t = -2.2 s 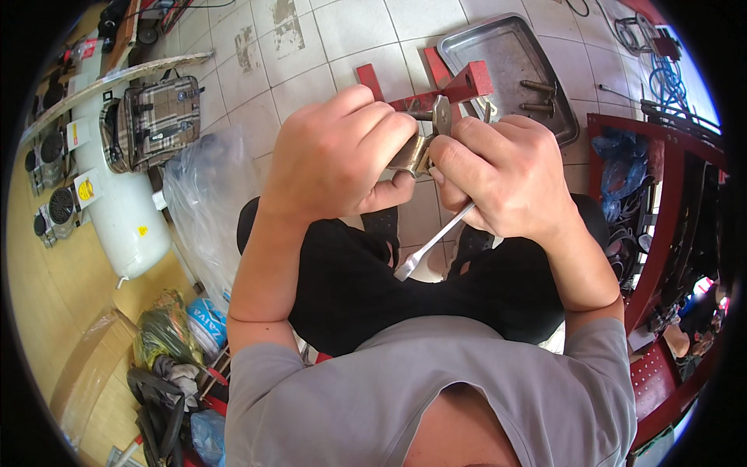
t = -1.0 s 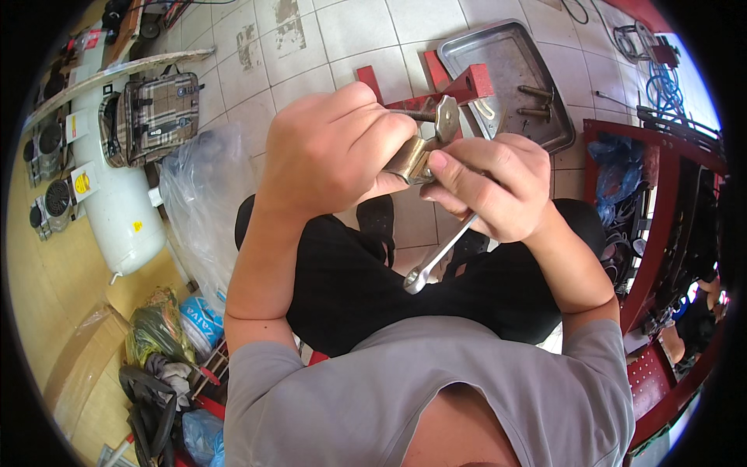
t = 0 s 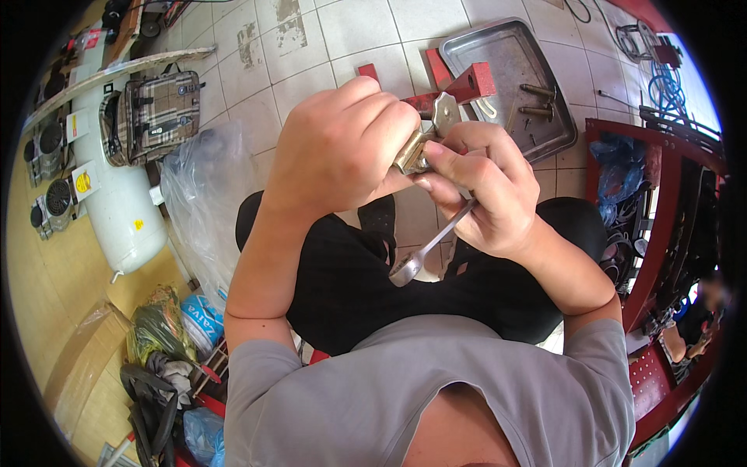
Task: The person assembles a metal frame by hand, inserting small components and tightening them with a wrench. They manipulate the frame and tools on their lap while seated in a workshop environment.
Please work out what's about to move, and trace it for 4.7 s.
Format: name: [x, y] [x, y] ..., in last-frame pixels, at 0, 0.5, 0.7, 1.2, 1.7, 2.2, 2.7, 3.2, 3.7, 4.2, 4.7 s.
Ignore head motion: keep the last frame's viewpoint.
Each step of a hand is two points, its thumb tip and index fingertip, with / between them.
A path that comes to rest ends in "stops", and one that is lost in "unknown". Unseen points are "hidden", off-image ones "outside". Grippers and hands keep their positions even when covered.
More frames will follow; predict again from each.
brass-coloured metal frame with curved hooks: [418, 142] [416, 138] [417, 141] [424, 138] [420, 125] [416, 121] [413, 118] [421, 128] [388, 105] [257, 155] [239, 101]
silver combination wrench: [451, 224] [450, 210] [462, 216] [435, 208] [436, 187] [440, 186] [441, 178] [445, 195] [432, 167] [418, 168] outside
left hand: [419, 167]/[394, 130] [411, 152]/[393, 124] [414, 161]/[396, 129] [412, 156]/[399, 122] [408, 140]/[395, 121] [409, 131]/[396, 108] [405, 127]/[394, 106] [410, 140]/[404, 117] [362, 127]/[359, 71] [261, 315]/outside outside
right hand: [418, 178]/[426, 151] [420, 168]/[425, 142] [430, 173]/[433, 146] [438, 165]/[449, 148] [425, 149]/[449, 138] [416, 154]/[426, 123] [421, 150]/[429, 120] [435, 154]/[446, 135] [429, 135]/[419, 96] [423, 85]/[403, 1] outside

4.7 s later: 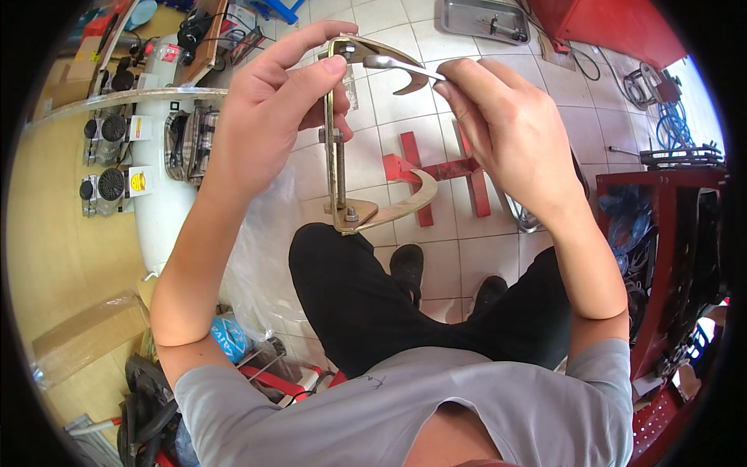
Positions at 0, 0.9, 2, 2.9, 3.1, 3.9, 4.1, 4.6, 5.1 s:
brass-coloured metal frame with curved hooks: [336, 146] [372, 156] [391, 172] [395, 183] [380, 190] [343, 100] [382, 206] [353, 263] [421, 263]
silver combination wrench: [423, 71] [426, 115] [443, 115] [458, 134] [479, 171] [339, 129] [360, 194] [390, 291] [403, 335]
left hand: [331, 57]/[351, 31] [372, 84]/[387, 53] [400, 126]/[403, 85] [407, 147]/[410, 100] [388, 151]/[403, 109] [294, 97]/[312, 65] [339, 89]/[348, 61] [335, 251]/[345, 240] [402, 305]/[419, 272]
right hand: [441, 93]/[456, 87] [439, 133]/[455, 136] [463, 136]/[483, 138] [473, 150]/[497, 147] [484, 167]/[508, 163] [363, 115]/[371, 60] [338, 205]/[334, 152] [361, 324]/[357, 286] [422, 323]/[421, 296]

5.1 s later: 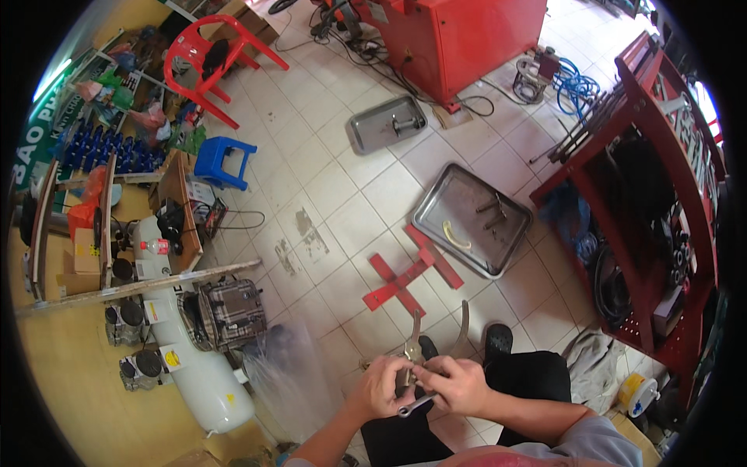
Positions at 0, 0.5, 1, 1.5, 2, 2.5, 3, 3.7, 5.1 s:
brass-coloured metal frame with curved hooks: [411, 356] [435, 420] [456, 447] [474, 461] [470, 463] [470, 446] [472, 422] stops
silver combination wrench: [420, 402] [440, 452] [489, 463] outside outside [501, 458] [492, 429] [494, 444] [492, 436]
left hand: [412, 385]/[411, 362] [438, 427]/[437, 405] [447, 450]/[459, 433] [464, 463]/[479, 451] outside/[471, 450] [462, 449]/[469, 436] [472, 426]/[471, 409] [467, 433]/[468, 418] [468, 431]/[466, 416]
right hand: [431, 390]/[419, 375] [449, 431]/[439, 417] [471, 454]/[472, 448] [488, 463]/[488, 460] outside/[482, 463] [481, 454]/[481, 445] [485, 427]/[485, 420] stops

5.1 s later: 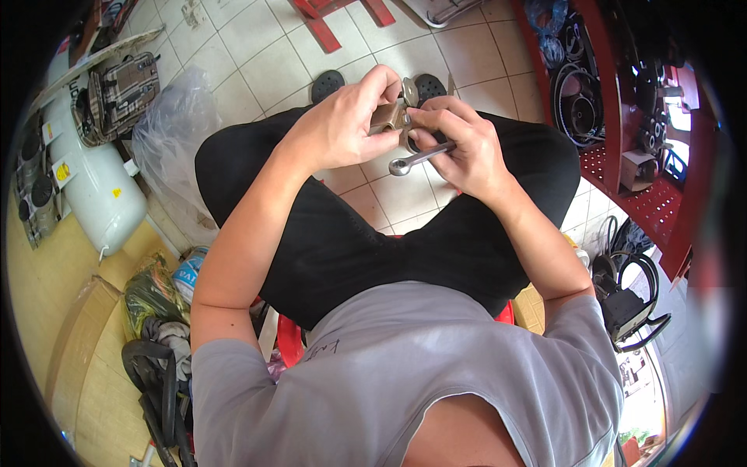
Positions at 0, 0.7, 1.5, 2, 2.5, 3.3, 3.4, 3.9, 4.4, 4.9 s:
brass-coloured metal frame with curved hooks: [391, 117] [397, 119] [404, 122] [409, 120] [402, 114] [382, 84] [382, 66] [350, 6] [326, 7] outside
silver combination wrench: [430, 153] [421, 134] [426, 151] [428, 140] [492, 67] [487, 68] [467, 70] [553, 65] hidden outside
left hand: [388, 134]/[387, 99] [393, 135]/[395, 101] [396, 140]/[399, 113] [393, 136]/[399, 116] [405, 148]/[399, 119] [371, 57]/[368, 48] [357, 43]/[354, 33] outside outside outside
right hand: [414, 135]/[412, 116] [419, 130]/[417, 120] [419, 129]/[429, 124] [419, 135]/[426, 130] [463, 67]/[453, 81] [451, 78]/[444, 83] [435, 84]/[434, 81] [491, 72]/[485, 59] [626, 350]/[670, 326] [484, 3]/outside

